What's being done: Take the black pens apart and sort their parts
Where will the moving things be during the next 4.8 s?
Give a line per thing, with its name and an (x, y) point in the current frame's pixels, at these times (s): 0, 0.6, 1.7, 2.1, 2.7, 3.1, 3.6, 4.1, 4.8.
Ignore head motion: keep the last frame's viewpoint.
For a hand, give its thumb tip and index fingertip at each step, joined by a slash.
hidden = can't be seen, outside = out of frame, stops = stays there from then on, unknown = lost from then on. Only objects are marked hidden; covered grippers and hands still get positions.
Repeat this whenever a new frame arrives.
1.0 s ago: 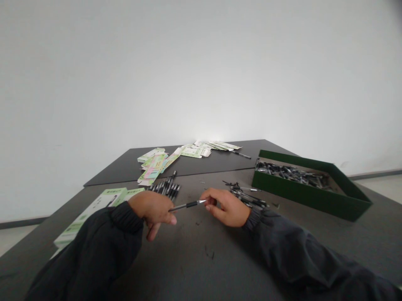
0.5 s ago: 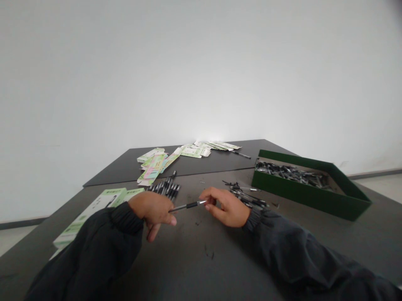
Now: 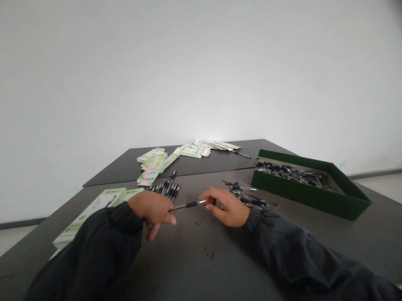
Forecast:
left hand: (174, 224)/(164, 234) (174, 224)/(161, 234) (177, 225)/(159, 241) (178, 221)/(174, 224) (183, 226)/(179, 225) (184, 221)/(179, 225) (184, 227)/(180, 228) (183, 225)/(180, 223) (181, 225)/(180, 217)
right hand: (209, 207)/(201, 203) (208, 209)/(202, 205) (202, 211)/(197, 196) (203, 208)/(198, 195) (202, 209)/(198, 197) (202, 211)/(199, 194) (202, 211)/(198, 194) (202, 212)/(199, 197) (204, 207)/(201, 201)

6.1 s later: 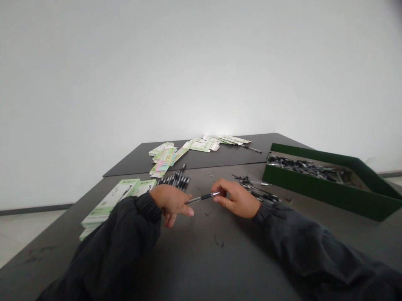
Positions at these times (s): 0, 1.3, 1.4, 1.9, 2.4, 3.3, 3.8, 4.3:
right hand: (216, 200)/(214, 195) (215, 198)/(214, 198) (214, 199)/(213, 197) (213, 197)/(213, 199) (212, 200)/(212, 199) (238, 167)/(237, 165) (221, 191)/(214, 181) (219, 183)/(218, 185)

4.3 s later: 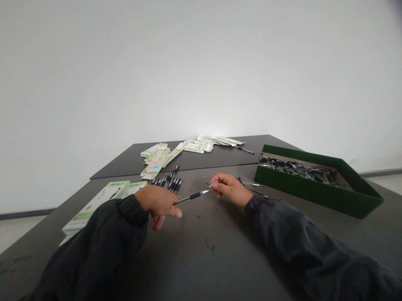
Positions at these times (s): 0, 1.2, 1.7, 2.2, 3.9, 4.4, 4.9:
left hand: (180, 215)/(179, 211) (178, 215)/(179, 214) (178, 214)/(179, 212) (177, 213)/(177, 215) (177, 220)/(177, 222) (174, 215)/(176, 218) (171, 214)/(172, 216)
right hand: (212, 185)/(211, 187) (209, 202)/(208, 199) (208, 201)/(210, 198) (215, 193)/(216, 176) (305, 168)/(305, 164) unknown

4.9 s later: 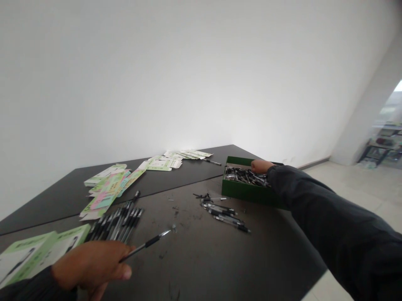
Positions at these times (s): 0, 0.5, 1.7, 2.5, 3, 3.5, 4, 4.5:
clear pen cap with black clip: hidden hidden (186, 206) (178, 227) (178, 229) (177, 227) (189, 214) (195, 215)
left hand: (123, 270)/(126, 270) (123, 270)/(125, 275) (133, 273)/(104, 300) (134, 275)/outside (134, 275)/(129, 282) (133, 276)/(128, 282) (133, 276)/(130, 280) (133, 279)/(126, 288)
right hand: (251, 170)/(250, 167) (247, 167)/(247, 167) (187, 207)/(191, 203) (178, 230)/(179, 228) (177, 232)/(177, 230) (180, 225)/(178, 225) (190, 216)/(188, 210) (199, 218)/(196, 216)

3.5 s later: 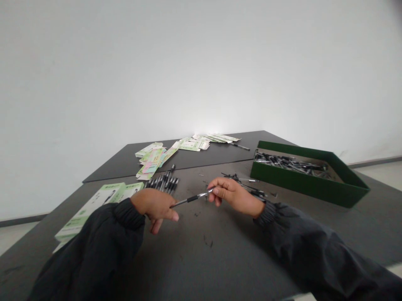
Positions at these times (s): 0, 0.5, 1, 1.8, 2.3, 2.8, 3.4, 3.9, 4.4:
black gel pen with rubber grip: (186, 201) (186, 202) (186, 201) (187, 204) (187, 205) (188, 207) (189, 208) (190, 211) (190, 212)
clear pen cap with black clip: (210, 191) (219, 184) (223, 188) (222, 182) (220, 183) (220, 183) (223, 180) (228, 173) (228, 172)
left hand: (176, 219)/(172, 223) (177, 219)/(173, 222) (176, 220)/(171, 226) (176, 222)/(172, 225) (176, 222)/(172, 226) (178, 224)/(175, 225) (178, 226)/(176, 226) stops
right hand: (213, 190)/(210, 191) (220, 185)/(218, 181) (226, 191)/(223, 189) (222, 189)/(223, 186) (220, 186)/(218, 179) (221, 185)/(217, 176) (225, 180)/(223, 173) (233, 169)/(229, 168) (234, 167)/(230, 171)

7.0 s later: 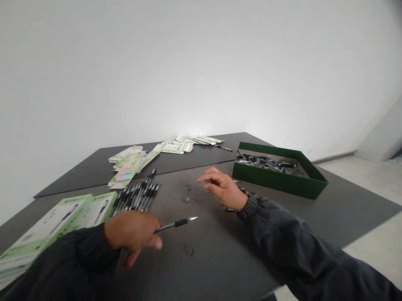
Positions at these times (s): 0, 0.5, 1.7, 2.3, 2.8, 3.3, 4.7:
black gel pen with rubber grip: (173, 225) (173, 225) (175, 227) (175, 228) (176, 229) (175, 225) (182, 220)
clear pen cap with black clip: (207, 181) (207, 181) (208, 178) (209, 194) (210, 201) stops
left hand: (157, 243)/(154, 247) (156, 245)/(155, 245) (156, 247)/(155, 246) (157, 248)/(155, 250) (158, 250)/(156, 251) (158, 243)/(161, 232) (162, 238)/(164, 214)
right hand: (204, 185)/(197, 182) (204, 185)/(197, 182) (209, 179)/(207, 176) (210, 197)/(205, 196) (211, 191)/(207, 190) (189, 227)/(186, 217) (211, 195)/(214, 192)

